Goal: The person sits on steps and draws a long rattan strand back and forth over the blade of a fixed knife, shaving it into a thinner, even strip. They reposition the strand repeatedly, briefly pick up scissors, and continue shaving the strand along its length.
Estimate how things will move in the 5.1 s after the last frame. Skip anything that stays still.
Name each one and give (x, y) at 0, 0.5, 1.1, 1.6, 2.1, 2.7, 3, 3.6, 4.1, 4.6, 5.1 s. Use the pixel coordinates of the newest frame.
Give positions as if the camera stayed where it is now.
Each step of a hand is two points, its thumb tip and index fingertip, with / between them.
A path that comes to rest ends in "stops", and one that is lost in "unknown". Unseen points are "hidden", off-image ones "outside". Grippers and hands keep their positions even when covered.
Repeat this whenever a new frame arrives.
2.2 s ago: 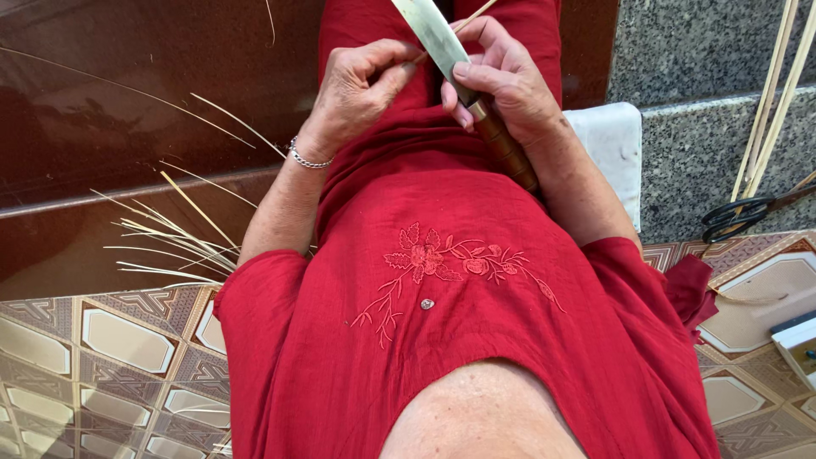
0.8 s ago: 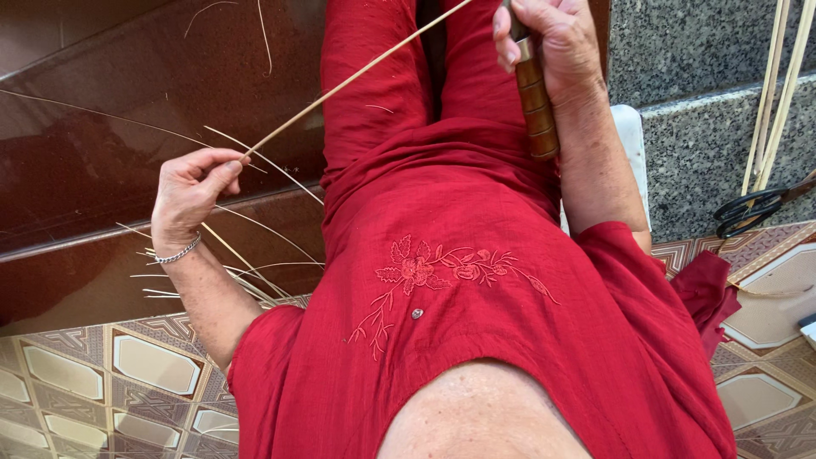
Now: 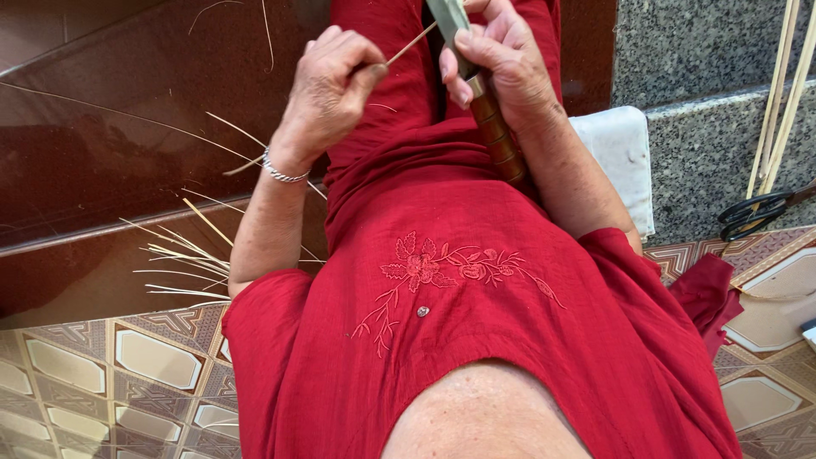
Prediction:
knife with wooden handle: (476, 84) (512, 57) (520, 51) (462, 90) (495, 70) (545, 54) (548, 54) (520, 75) (578, 53) (502, 104) (492, 101)
long thin rattan strand: (393, 59) (330, 95) (279, 97) (413, 50) (357, 78) (302, 99) (309, 99) (418, 45) (375, 60) (422, 18) (442, 56)
left hand: (382, 68)/(376, 73) (307, 116)/(299, 118) (246, 116)/(238, 111) (404, 57)/(407, 53) (342, 92)/(346, 90) (282, 111)/(285, 110) (299, 100)/(299, 80) (409, 50)/(410, 54) (367, 65)/(368, 67) (406, 28)/(412, 32) (433, 61)/(440, 68)
right hand: (463, 34)/(457, 18) outside/(499, 33) outside/(507, 24) (451, 42)/(451, 19) (486, 16)/(473, 54) outside/(540, 23) outside/(535, 26) (515, 24)/(508, 34) outside/(574, 20) (500, 59)/(491, 11) (480, 55)/(481, 36)

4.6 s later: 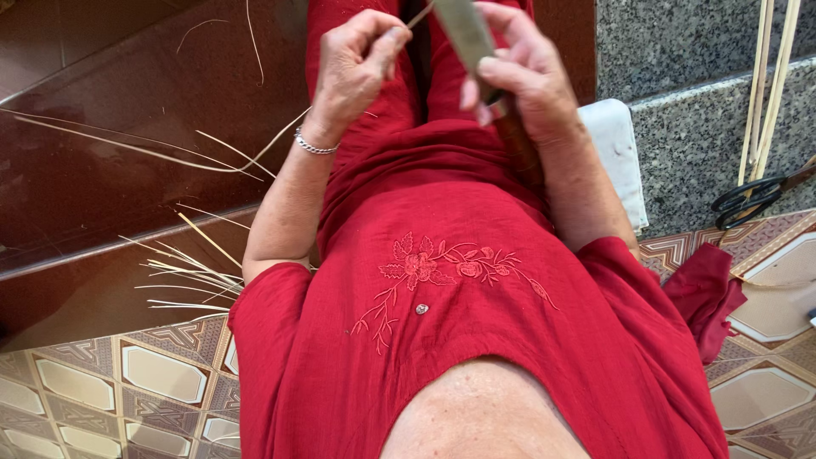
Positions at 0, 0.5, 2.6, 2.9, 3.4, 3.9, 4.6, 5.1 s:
knife with wooden handle: (495, 102) (485, 100) (622, 34) (465, 115) (478, 108) (490, 91) (544, 54) (476, 112)
long thin rattan strand: (413, 23) (434, 58) (368, 42) (413, 66) (410, 88) (401, 102) (376, 115) (389, 105)
left hand: (397, 33)/(404, 37) (426, 64)/(432, 70) (352, 62)/(355, 66) (403, 76)/(412, 82) (393, 105)/(400, 114) (377, 123)/(384, 131) (335, 147)/(340, 155) (358, 130)/(364, 136)
right hand: (490, 58)/(479, 13) (471, 56)/(471, 37) outside (452, 79)/(428, 49) (462, 67)/(455, 48) (479, 44)/(460, 32) (544, 5)/(532, 32) (461, 70)/(457, 56)

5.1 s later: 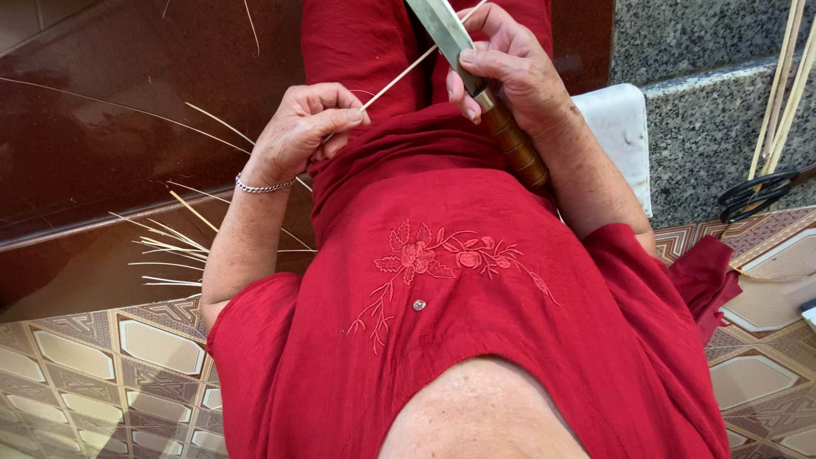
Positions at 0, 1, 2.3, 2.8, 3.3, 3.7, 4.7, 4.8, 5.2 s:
knife with wooden handle: (482, 97) (510, 64) (622, 0) outside outside outside (488, 85) (490, 92) (571, 63)
long thin rattan strand: (389, 87) (427, 37) (369, 50) (244, 118) (278, 132) (296, 144) outside (421, 3) (434, 39)
left hand: (355, 112)/(361, 119) (413, 35)/(402, 41) (345, 63)/(347, 64) unknown
right hand: (467, 51)/(463, 34) (507, 8)/(496, 44) outside outside outside outside (482, 30)/outside (481, 41)/outside outside

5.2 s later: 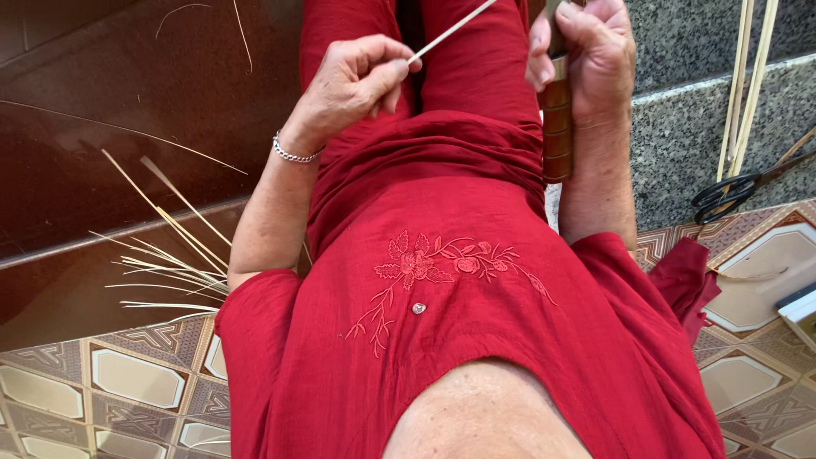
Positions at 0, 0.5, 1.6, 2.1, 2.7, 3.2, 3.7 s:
knife with wooden handle: (557, 68) (489, 115) (615, 56) (506, 100) (518, 80) (494, 102) (544, 83)
long thin rattan strand: (427, 47) (434, 62) (369, 75) (443, 37) (417, 45) (425, 66) (418, 82)
left hand: (405, 60)/(416, 64) (416, 73)/(428, 70) (311, 108)/(323, 106) (415, 52)/(430, 59) (393, 74)/(408, 72) (405, 88)/(419, 83) (369, 119)/(383, 116)
right hand: (562, 9)/outside (477, 69)/(472, 45) outside/(616, 27) (506, 50)/(497, 30) (517, 27)/(503, 22) (481, 57)/(481, 35) (543, 32)/(537, 72)

